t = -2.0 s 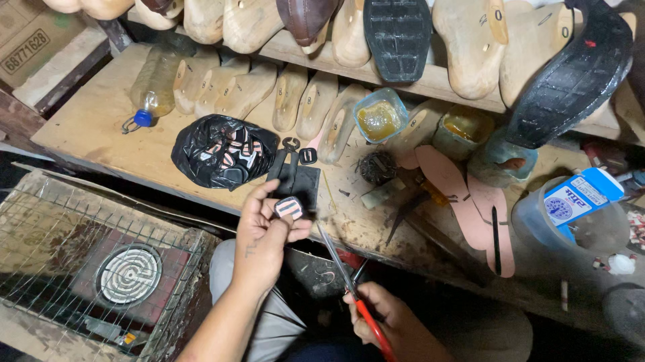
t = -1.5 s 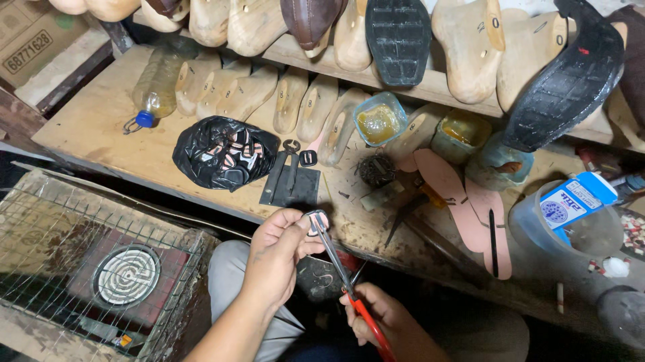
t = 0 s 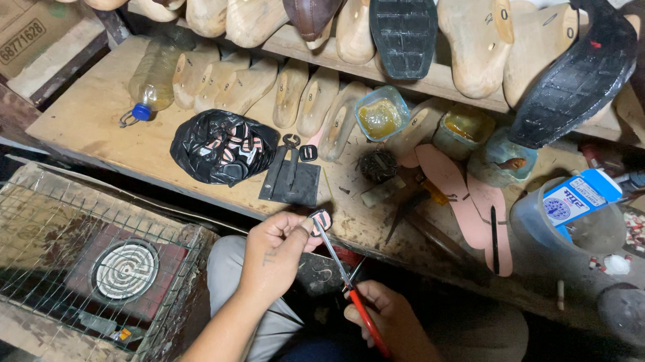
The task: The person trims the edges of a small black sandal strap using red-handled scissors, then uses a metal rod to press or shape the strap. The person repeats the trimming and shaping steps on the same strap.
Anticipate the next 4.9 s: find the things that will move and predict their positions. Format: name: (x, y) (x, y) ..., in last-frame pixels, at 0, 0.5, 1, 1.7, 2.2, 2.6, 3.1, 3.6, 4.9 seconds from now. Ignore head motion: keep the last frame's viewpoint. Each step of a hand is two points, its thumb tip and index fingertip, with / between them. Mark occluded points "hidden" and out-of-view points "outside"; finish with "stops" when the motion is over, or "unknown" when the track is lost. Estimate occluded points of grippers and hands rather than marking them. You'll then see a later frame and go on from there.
right hand: (348, 311)/(347, 300) (347, 313)/(349, 304) (349, 323)/(358, 317) (353, 322)/(345, 305) (352, 318)/(346, 303) (356, 321)/(348, 305) (356, 315)/(350, 307) (361, 311)/(354, 310) (363, 324)/(349, 305)

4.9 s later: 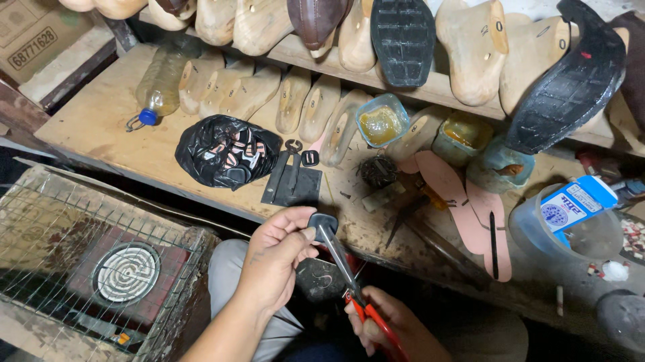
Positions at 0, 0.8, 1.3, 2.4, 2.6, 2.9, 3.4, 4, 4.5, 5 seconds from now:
small black strap piece with pink backing: (322, 226) (319, 236) (318, 235) (321, 227) (318, 232) (313, 233) (310, 227) (289, 211) (268, 201) (262, 203)
red-handled scissors: (356, 292) (355, 295) (354, 298) (355, 292) (355, 296) (357, 295) (354, 284) (340, 263) (338, 263) (319, 252)
left hand: (309, 230)/(313, 220) (305, 226)/(314, 229) (304, 227)/(313, 230) (316, 233)/(320, 223) (305, 223)/(312, 228) (302, 221)/(303, 233) (294, 216)/(304, 226) (271, 201)/(285, 207) (257, 203)/(261, 206) (245, 207)/(257, 202)
right hand: (362, 327)/(349, 309) (359, 324)/(350, 313) (354, 322)/(351, 313) (358, 326)/(347, 309) (356, 325)/(350, 309) (353, 322)/(357, 304) (354, 305)/(349, 300) (341, 283)/(344, 280) (339, 288)/(336, 275) (322, 276)/(317, 266)

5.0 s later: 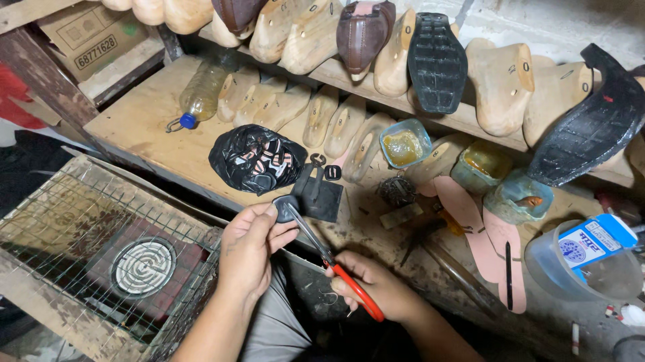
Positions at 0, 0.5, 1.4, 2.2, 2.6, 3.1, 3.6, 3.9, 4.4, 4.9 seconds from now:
small black strap piece with pink backing: (285, 208) (285, 211) (288, 218) (281, 207) (283, 216) (288, 210) (289, 219) (291, 221) (280, 216) (275, 235)
red-handled scissors: (333, 262) (334, 263) (333, 266) (325, 266) (329, 267) (332, 269) (332, 272) (334, 274) (336, 279) (361, 201)
left hand: (269, 210)/(280, 207) (267, 211)/(276, 209) (272, 214)/(284, 212) (275, 215)/(277, 205) (264, 211)/(273, 210) (270, 209)/(280, 209) (272, 212)/(283, 217) (275, 212)/(286, 220) (261, 208)/(274, 213) (274, 238)/(275, 226)
right hand: (334, 286)/(330, 276) (339, 280)/(331, 277) (331, 286)/(338, 287) (328, 284)/(323, 281) (325, 292)/(325, 273) (324, 292)/(335, 280) (328, 297)/(339, 284) (328, 297)/(347, 290) (330, 302)/(347, 289) (366, 221)/(371, 200)

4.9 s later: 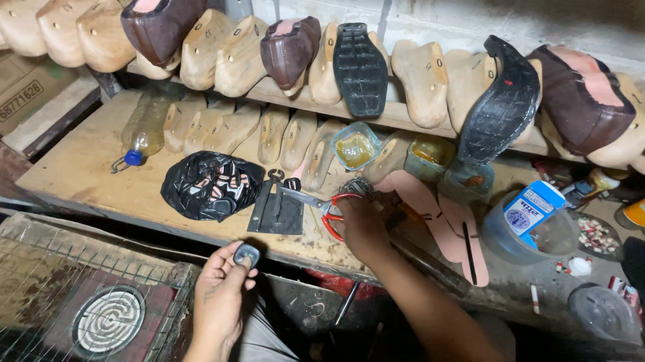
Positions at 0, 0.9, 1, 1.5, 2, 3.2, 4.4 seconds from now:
small black strap piece with pink backing: (246, 256) (288, 250) (290, 251) (289, 252) (297, 240) (288, 251) (302, 248)
left hand: (246, 259)/(244, 247) (282, 265)/(285, 249) (281, 267)/(285, 249) (287, 263)/(287, 239) (297, 261)/(291, 237) (288, 260)/(287, 241) (294, 258)/(298, 250)
right hand: (335, 224)/(336, 203) (292, 250)/(289, 240) (295, 255)/(293, 243) (297, 266)/(286, 250) (311, 246)/(306, 243) (303, 261)/(302, 254) (388, 246)/(399, 224)

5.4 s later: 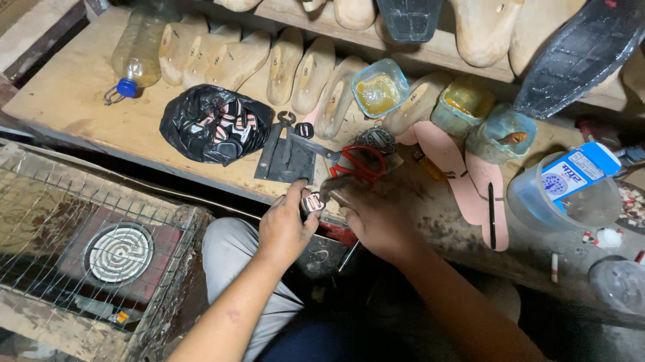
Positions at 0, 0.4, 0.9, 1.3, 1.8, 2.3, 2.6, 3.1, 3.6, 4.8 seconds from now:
small black strap piece with pink backing: (313, 202) (314, 202) (314, 200) (314, 198) (316, 201) (307, 194) (302, 195) (311, 203) (312, 202) (315, 216)
dark metal cobbler's hammer: (340, 191) (339, 193) (336, 199) (329, 204) (336, 202) (378, 204) (356, 240) (344, 256) (359, 250) (363, 247)
left hand: (316, 214)/(304, 180) (316, 214)/(303, 182) (315, 208)/(301, 178) (316, 210)/(302, 177) (315, 211)/(293, 169) (299, 193)/(304, 190) (299, 200)/(300, 180) (308, 209)/(315, 194) (301, 204)/(312, 186) (312, 219)/(318, 204)
right hand: (347, 212)/(336, 191) (341, 212)/(328, 187) (340, 222)/(339, 205) (334, 223)/(337, 210) (336, 217)/(333, 194) (364, 220)/(370, 221) (334, 238)/(340, 222) (330, 251)/(331, 233) (341, 247)/(343, 229) (342, 249)/(348, 240)

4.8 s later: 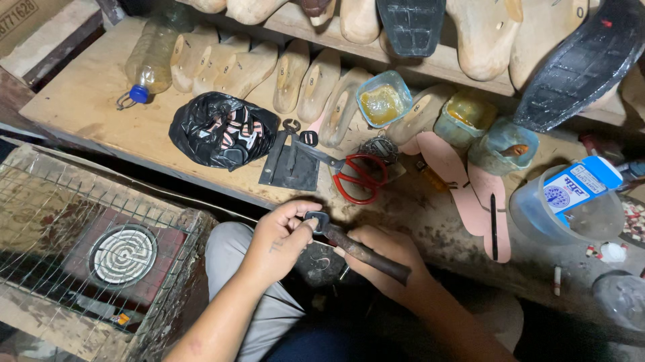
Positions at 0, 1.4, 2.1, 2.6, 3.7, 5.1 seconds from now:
small black strap piece with pink backing: (316, 222) (316, 224) (324, 225) (312, 202) (304, 202) (313, 218)
dark metal cobbler's hammer: (363, 253) (347, 262) (345, 261) (363, 214) (365, 193) (400, 208)
left hand: (314, 225)/(320, 210) (306, 227)/(318, 213) (305, 230)/(320, 213) (301, 216)/(304, 211) (299, 213)/(289, 191) (319, 228)/(314, 215)
right hand: (343, 255)/(348, 247) (332, 260)/(333, 242) (330, 257)/(338, 249) (363, 235)/(369, 213) (377, 207)/(373, 188) (333, 228)/(330, 221)

